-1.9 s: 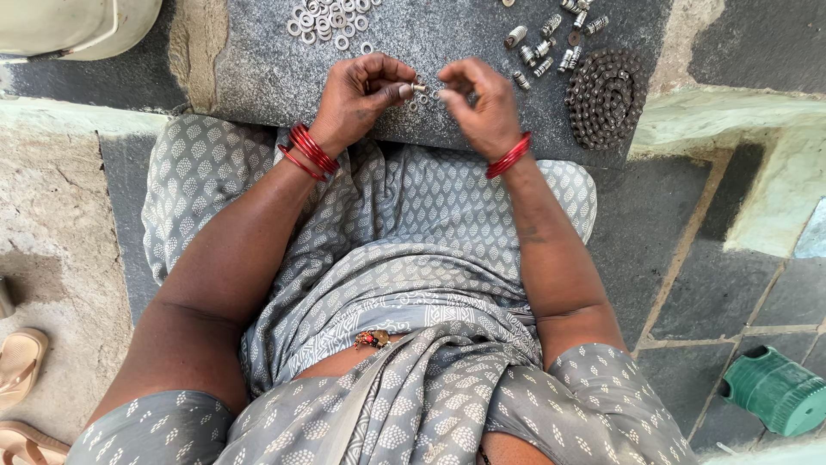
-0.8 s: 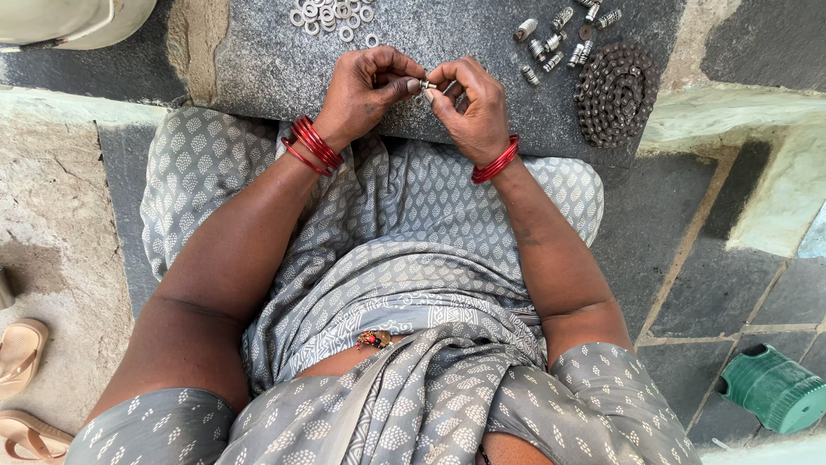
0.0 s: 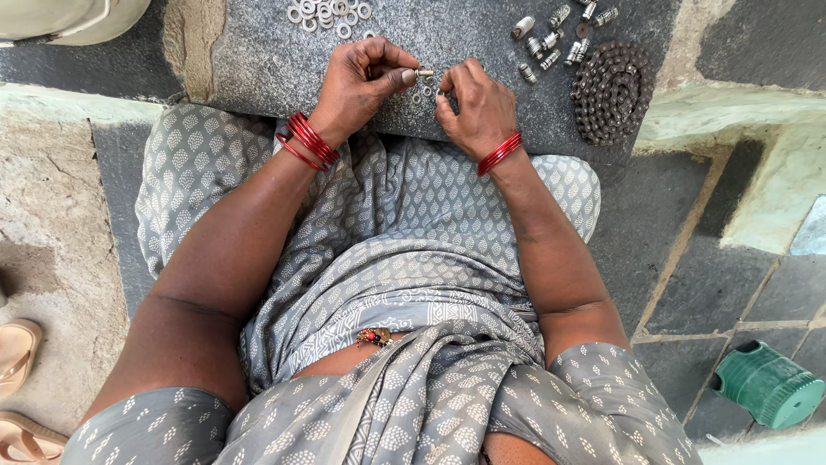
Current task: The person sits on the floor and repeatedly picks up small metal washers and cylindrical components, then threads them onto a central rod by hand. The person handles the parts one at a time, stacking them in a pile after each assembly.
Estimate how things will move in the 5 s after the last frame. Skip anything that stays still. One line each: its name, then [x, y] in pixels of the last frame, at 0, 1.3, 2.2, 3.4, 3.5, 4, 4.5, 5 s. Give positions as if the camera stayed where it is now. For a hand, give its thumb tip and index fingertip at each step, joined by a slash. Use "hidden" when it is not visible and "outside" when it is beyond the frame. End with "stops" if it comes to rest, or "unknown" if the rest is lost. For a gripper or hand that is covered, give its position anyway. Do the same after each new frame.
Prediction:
left hand: [412, 75]/[413, 66] [408, 67]/[411, 55] [410, 72]/[411, 62] [412, 78]/[415, 70] [412, 77]/[415, 69] [412, 76]/[414, 69] [403, 59]/[406, 49] [403, 61]/[406, 51]
right hand: [441, 101]/[451, 93] [423, 97]/[438, 92] [434, 95]/[441, 92] [440, 79]/[437, 68] [438, 80]/[436, 69] [434, 79]/[427, 67] [431, 86]/[426, 75] [429, 87]/[435, 82]

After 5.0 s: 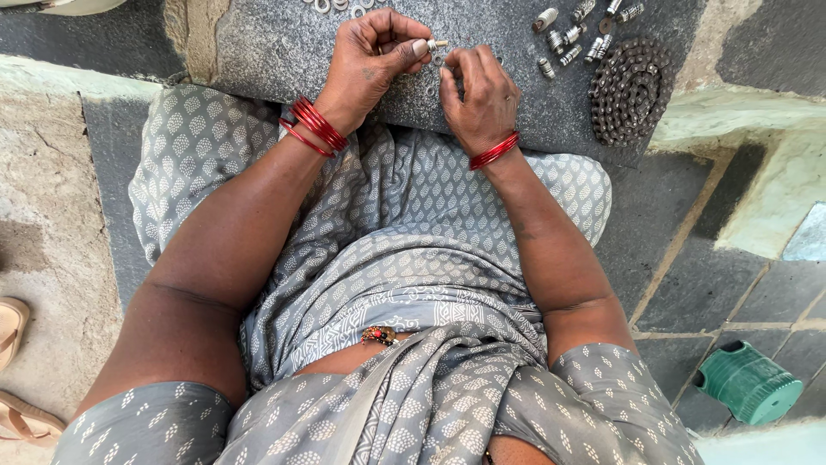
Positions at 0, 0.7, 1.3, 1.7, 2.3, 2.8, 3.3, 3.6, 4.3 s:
metal bolt stacked with washers: [435, 44] [434, 46] [441, 55] [441, 53] [441, 60] [439, 43] [440, 44] [441, 49] [446, 59]
left hand: [421, 43]/[424, 33] [420, 44]/[423, 33] [428, 53]/[432, 44] [427, 51]/[431, 42] [431, 58]/[433, 48] [423, 43]/[428, 32] [425, 44]/[429, 33] [426, 48]/[430, 38] [430, 55]/[433, 47]
right hand: [445, 72]/[452, 68] [440, 66]/[449, 68] [461, 52]/[456, 53] [461, 51]/[456, 47] [444, 65]/[440, 44] [434, 98]/[443, 90] [449, 85]/[452, 79] [453, 83]/[457, 81] [461, 53]/[455, 41]

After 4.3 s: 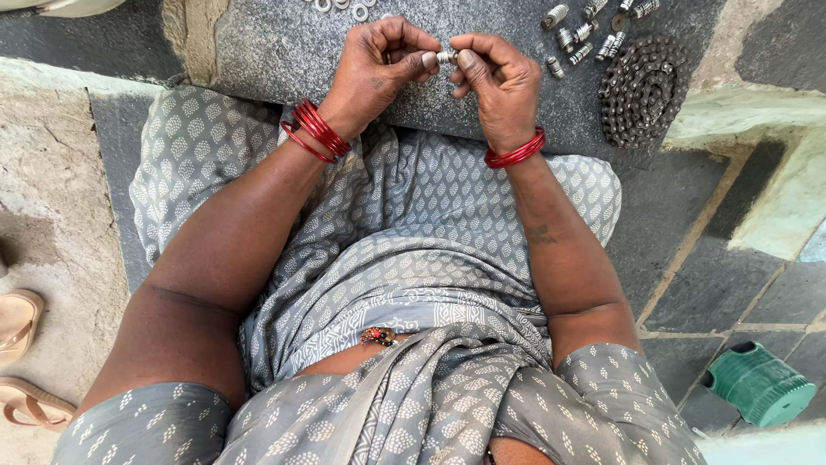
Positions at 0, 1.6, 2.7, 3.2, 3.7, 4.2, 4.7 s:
right hand: [461, 52]/[455, 41] outside [451, 60]/[452, 48] [456, 64]/[456, 54] [460, 52]/[461, 55] [462, 60]/[467, 51] [452, 62]/[457, 57]

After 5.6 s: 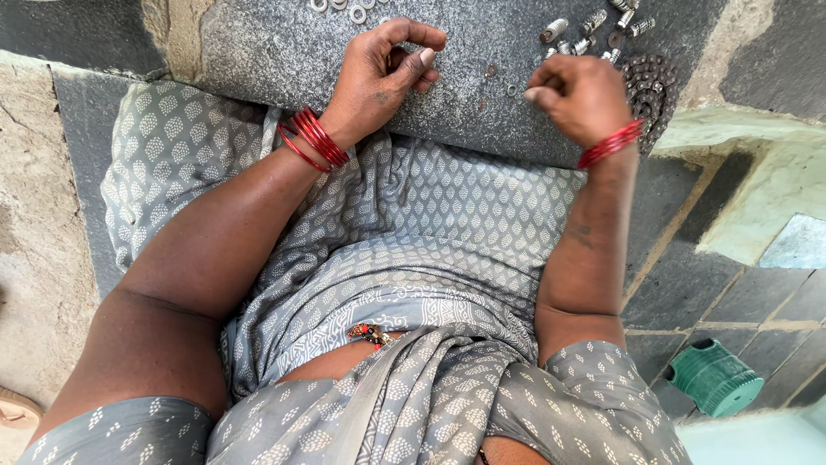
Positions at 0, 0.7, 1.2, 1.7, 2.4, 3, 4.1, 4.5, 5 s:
pile of silver washers: [346, 5] [346, 5] [346, 5] [346, 5] [346, 5] hidden [429, 58] [461, 44] [461, 44]
left hand: [427, 52]/[440, 38] [449, 161]/[430, 168] [423, 57]/[426, 44] [420, 58]/[425, 47] outside outside [407, 57]/[408, 48] [407, 67]/[398, 61] [421, 60]/[416, 55]
right hand: [530, 87]/[532, 87] [440, 46]/[440, 44] [445, 18]/[439, 8] outside [421, 14]/outside outside [476, 65]/[445, 33] [446, 80]/[457, 69] [444, 82]/[460, 76]

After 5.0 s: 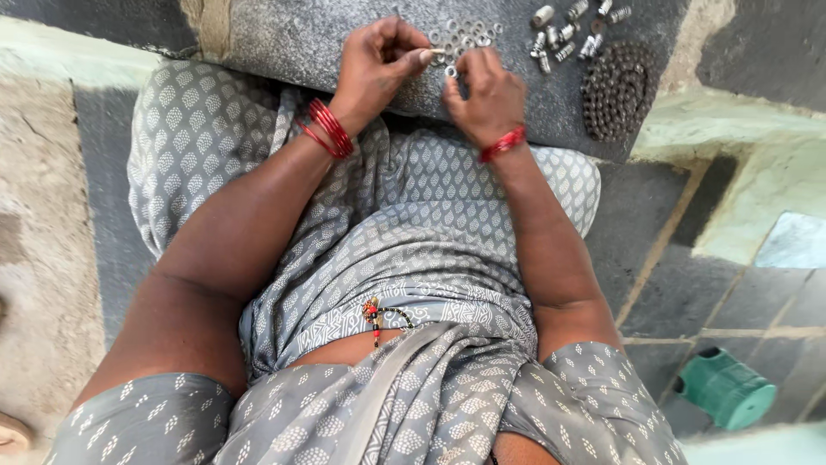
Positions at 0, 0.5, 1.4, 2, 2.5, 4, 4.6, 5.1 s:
small silver washer: [450, 71] [445, 58] [426, 48] hidden hidden hidden hidden hidden
right hand: [449, 79]/[464, 72] [446, 65]/[450, 55] [426, 79]/[437, 61] [453, 54]/[452, 44] [439, 62]/[442, 55] [435, 67]/[447, 57] [444, 58]/[451, 55] [455, 69]/[453, 51]

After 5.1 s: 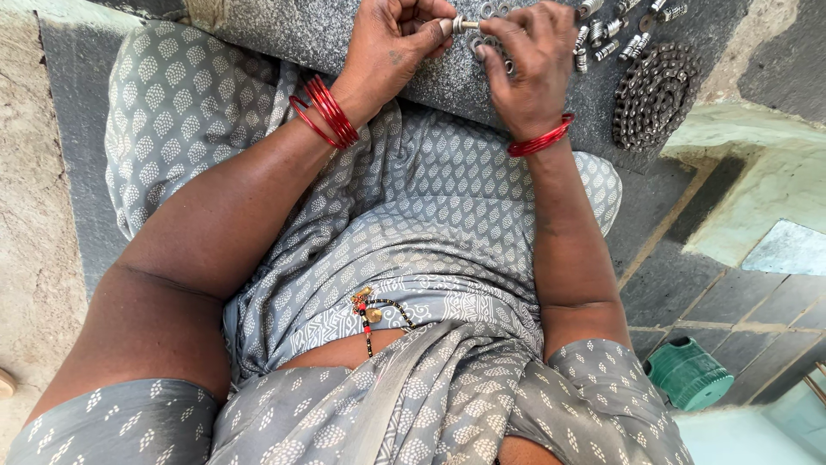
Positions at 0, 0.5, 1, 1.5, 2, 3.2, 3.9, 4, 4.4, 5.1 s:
right hand: [483, 50]/[485, 30] [489, 33]/[500, 33] [469, 54]/[487, 43] [528, 20]/[533, 18] [491, 61]/[504, 53] [477, 52]/[488, 34] [505, 50]/[505, 28] [514, 50]/[509, 23] outside/[644, 7] [564, 4]/[578, 3]

